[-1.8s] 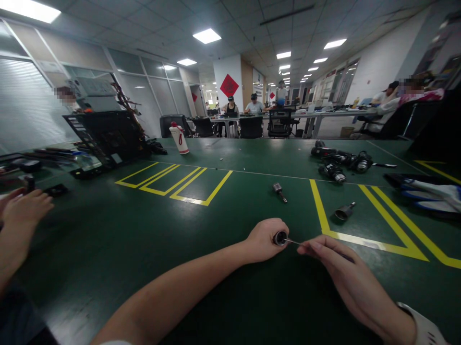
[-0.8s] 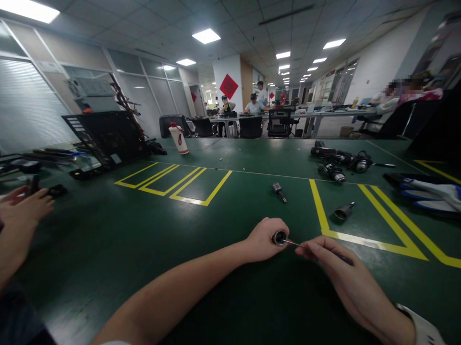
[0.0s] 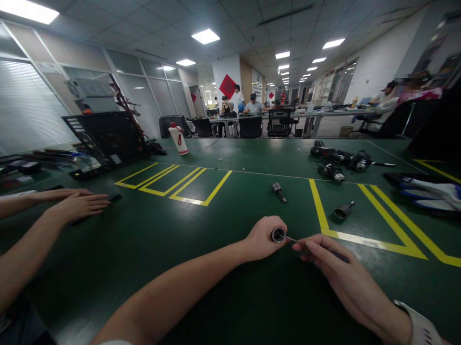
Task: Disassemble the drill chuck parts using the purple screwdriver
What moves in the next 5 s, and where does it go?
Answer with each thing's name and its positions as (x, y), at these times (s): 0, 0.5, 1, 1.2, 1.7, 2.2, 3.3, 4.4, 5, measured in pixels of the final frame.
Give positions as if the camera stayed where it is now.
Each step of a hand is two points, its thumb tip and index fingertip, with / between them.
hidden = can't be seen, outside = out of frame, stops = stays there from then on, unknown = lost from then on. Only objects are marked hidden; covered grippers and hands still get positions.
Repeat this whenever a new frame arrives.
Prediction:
purple screwdriver: (317, 248) (319, 253) (316, 249) (316, 247) (316, 248) (316, 253) (321, 260) (322, 260) (321, 255)
right hand: (307, 240)/(300, 246) (305, 248)/(299, 250) (305, 242)/(298, 248) (308, 239)/(300, 245) (306, 240)/(299, 247) (305, 242)/(298, 250) (308, 255)/(303, 260) (307, 253)/(302, 260) (307, 249)/(303, 258)

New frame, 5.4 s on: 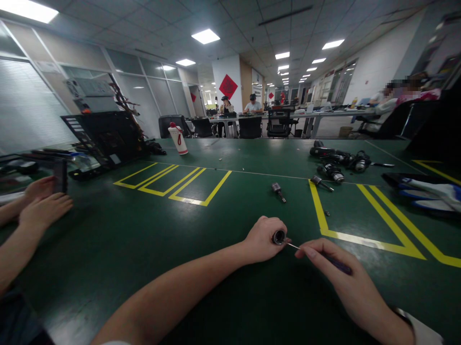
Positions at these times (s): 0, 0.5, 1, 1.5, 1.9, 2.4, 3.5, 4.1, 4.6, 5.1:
purple screwdriver: (321, 258) (320, 258) (322, 263) (319, 254) (318, 259) (322, 263) (320, 263) (333, 268) (324, 257) (310, 258)
metal drill chuck with long shaft: (279, 237) (278, 236) (279, 238) (280, 241) (280, 241) (279, 237) (277, 234) (272, 228) (277, 236) (291, 252)
left hand: (291, 243)/(284, 239) (291, 242)/(284, 239) (291, 245)/(284, 240) (292, 251)/(287, 245) (290, 249)/(286, 244) (292, 245)/(285, 241) (294, 243)/(283, 238) (291, 233)/(279, 231) (294, 242)/(284, 238) (300, 267)/(299, 240)
right hand: (306, 250)/(300, 257) (308, 251)/(301, 257) (308, 259)/(305, 267) (308, 245)/(301, 255) (305, 253)/(301, 263) (308, 257)/(305, 265) (306, 259)/(301, 262) (320, 262)/(310, 262) (311, 262)/(305, 253) (298, 270)/(297, 257)

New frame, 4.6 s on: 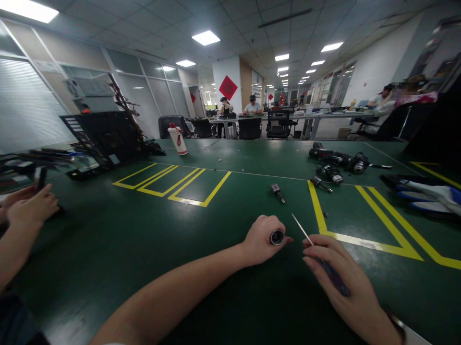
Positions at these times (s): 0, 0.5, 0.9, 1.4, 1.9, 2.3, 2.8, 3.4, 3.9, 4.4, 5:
purple screwdriver: (322, 258) (308, 259) (311, 246) (306, 246) (307, 249) (301, 252) (288, 245) (270, 242) (326, 253) (376, 231) (381, 227)
metal drill chuck with long shaft: (276, 237) (289, 253) (272, 237) (273, 234) (268, 226) (262, 226) (264, 239) (261, 228) (322, 243) (370, 229) (374, 223)
left hand: (293, 243)/(283, 239) (298, 268)/(298, 241) (277, 235)/(279, 236) (278, 237)/(278, 237) (277, 237)/(271, 223) (261, 237)/(267, 227) (262, 256)/(273, 237) (251, 222)/(259, 212) (251, 218)/(256, 210) (253, 216)/(256, 210) (256, 204)/(256, 201)
right hand: (309, 263)/(303, 254) (297, 271)/(295, 258) (303, 250)/(298, 243) (300, 248)/(292, 242) (299, 256)/(292, 250) (295, 261)/(289, 257) (277, 264)/(274, 246) (278, 252)/(260, 249) (341, 273)/(318, 262) (379, 243)/(362, 232) (372, 242)/(360, 221)

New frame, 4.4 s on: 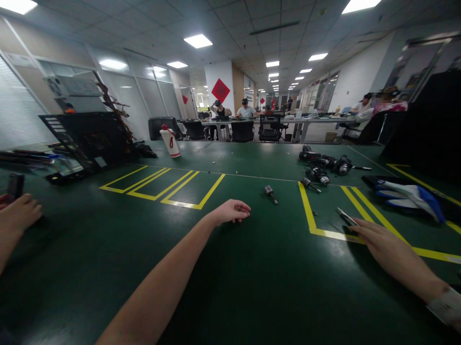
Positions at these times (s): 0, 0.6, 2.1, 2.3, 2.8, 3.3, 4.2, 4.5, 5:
purple screwdriver: (359, 227) (362, 223) (276, 263) (294, 245) (320, 193) (312, 189) (311, 200) (312, 201) (317, 194)
metal drill chuck with long shaft: (353, 225) (356, 219) (362, 225) stops
metal drill chuck with short shaft: (270, 194) (270, 194) (253, 217) (254, 219) (257, 225) hidden hidden hidden (270, 216)
dark metal drill chuck with thin shaft: (308, 184) (308, 184) (308, 184) (308, 184) (308, 184) (304, 185) (319, 216) (318, 215) (314, 213)
left hand: (248, 218)/(251, 212) (251, 206)/(251, 203) (255, 222)/(259, 213) (256, 224)/(260, 215) (261, 231)/(267, 225) (293, 274)/(293, 272) (308, 234)/(307, 234) (316, 233)/(317, 232) (272, 227)/(278, 213)
right hand: (362, 238)/(347, 229) (356, 237)/(345, 219) (284, 283)/(265, 268) (301, 258)/(285, 247) (312, 195)/(309, 192) (306, 194)/(306, 190) (310, 211)/(304, 206) (310, 212)/(304, 207) (322, 200)/(306, 199)

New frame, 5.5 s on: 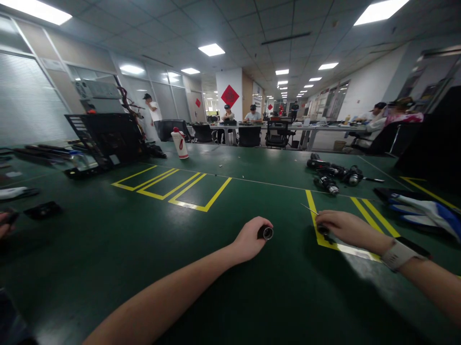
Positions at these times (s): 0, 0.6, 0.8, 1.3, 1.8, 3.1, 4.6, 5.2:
purple screwdriver: (321, 217) (307, 246) (302, 251) (299, 268) (297, 266) (299, 257) (303, 266) (303, 271)
metal drill chuck with short shaft: (266, 232) (264, 229) (263, 230) (266, 241) (265, 240) (266, 246) (270, 252) (270, 250)
left hand: (267, 240)/(273, 229) (269, 238)/(270, 228) (272, 240)/(269, 232) (275, 248)/(271, 244) (276, 246)/(270, 243) (278, 256)/(273, 249) stops
right hand: (322, 224)/(314, 226) (301, 242)/(294, 250) (304, 244)/(296, 253) (287, 267)/(287, 270) (286, 267)/(282, 266) (295, 253)/(291, 263) (296, 264)/(295, 276) (294, 267)/(292, 276)

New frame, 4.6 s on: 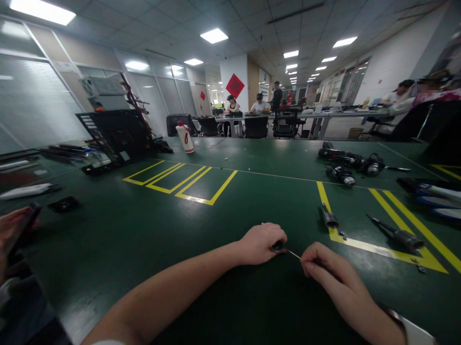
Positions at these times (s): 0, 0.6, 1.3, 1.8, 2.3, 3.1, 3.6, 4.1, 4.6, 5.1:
purple screwdriver: (314, 264) (314, 269) (311, 257) (312, 266) (314, 263) (312, 256) (314, 258) (314, 258) (310, 256) (305, 257)
metal drill chuck with short shaft: (277, 246) (277, 244) (274, 238) (276, 243) (274, 239) (274, 241) (275, 242) (274, 241) (273, 241) (271, 236)
right hand: (305, 262)/(305, 274) (304, 265)/(302, 274) (307, 255)/(303, 263) (303, 263)/(303, 274) (305, 259)/(304, 269) (309, 253)/(306, 262) (308, 252)/(306, 263) (306, 254)/(305, 263) (308, 252)/(307, 263) (300, 256)/(297, 262)

